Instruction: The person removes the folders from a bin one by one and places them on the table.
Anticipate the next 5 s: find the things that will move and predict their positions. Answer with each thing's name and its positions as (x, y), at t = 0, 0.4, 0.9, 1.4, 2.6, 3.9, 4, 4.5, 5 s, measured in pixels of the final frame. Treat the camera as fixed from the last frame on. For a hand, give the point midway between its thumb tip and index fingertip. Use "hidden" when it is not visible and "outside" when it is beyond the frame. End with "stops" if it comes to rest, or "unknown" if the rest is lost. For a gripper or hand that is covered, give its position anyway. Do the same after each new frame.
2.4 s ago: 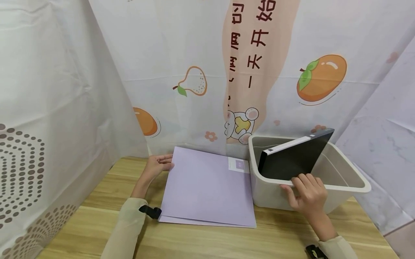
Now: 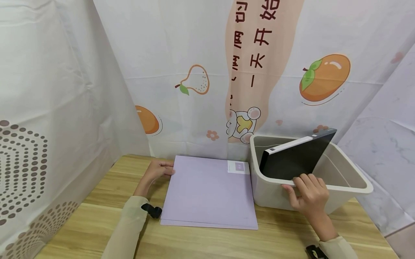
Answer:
lavender folder with a white label: (210, 190) (210, 190) (210, 190) (211, 190) (211, 192) (223, 198) stops
left hand: (172, 170) (172, 171) (172, 171) (172, 171) (172, 169) (213, 137) (223, 137) (251, 148) (265, 157)

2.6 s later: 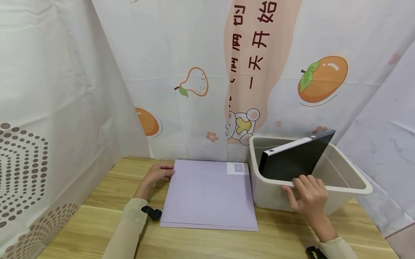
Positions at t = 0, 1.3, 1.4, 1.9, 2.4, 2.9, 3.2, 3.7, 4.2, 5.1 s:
lavender folder with a white label: (210, 193) (220, 198) stops
left hand: (172, 171) (212, 138) (222, 138) (250, 149) (264, 158) (266, 161) (267, 162) (270, 163) (271, 161) (272, 158)

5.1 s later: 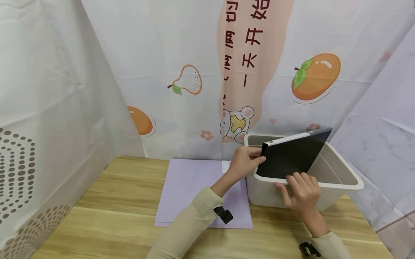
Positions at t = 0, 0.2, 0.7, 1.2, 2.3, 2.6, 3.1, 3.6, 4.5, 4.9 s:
black folder with a white spine label: (292, 157) (292, 156) (292, 152) (295, 145) (309, 122) (307, 115) (286, 139) (292, 139) (272, 135) (268, 135)
left hand: (266, 156) (265, 156) (262, 150) (260, 143) (252, 122) (245, 118) (238, 118) (243, 125) (230, 123) (224, 126)

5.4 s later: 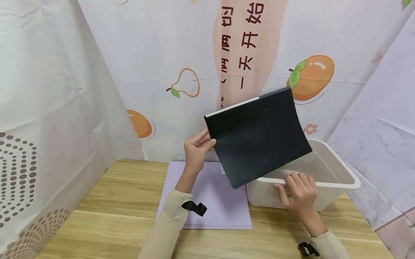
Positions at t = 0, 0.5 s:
left hand: (211, 134) (203, 140)

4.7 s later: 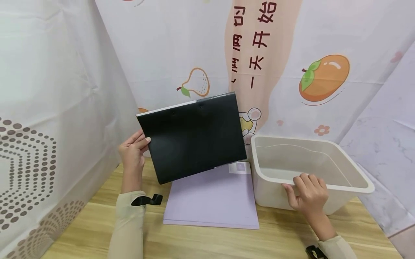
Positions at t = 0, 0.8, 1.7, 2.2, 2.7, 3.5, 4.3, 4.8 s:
black folder with a white spine label: (193, 137) (199, 157) (202, 160) (205, 166) (210, 173) (213, 178) (212, 179) (207, 181)
left hand: (144, 134) (159, 138) (163, 142) (167, 145) (174, 151) (177, 160) (174, 163) (168, 166)

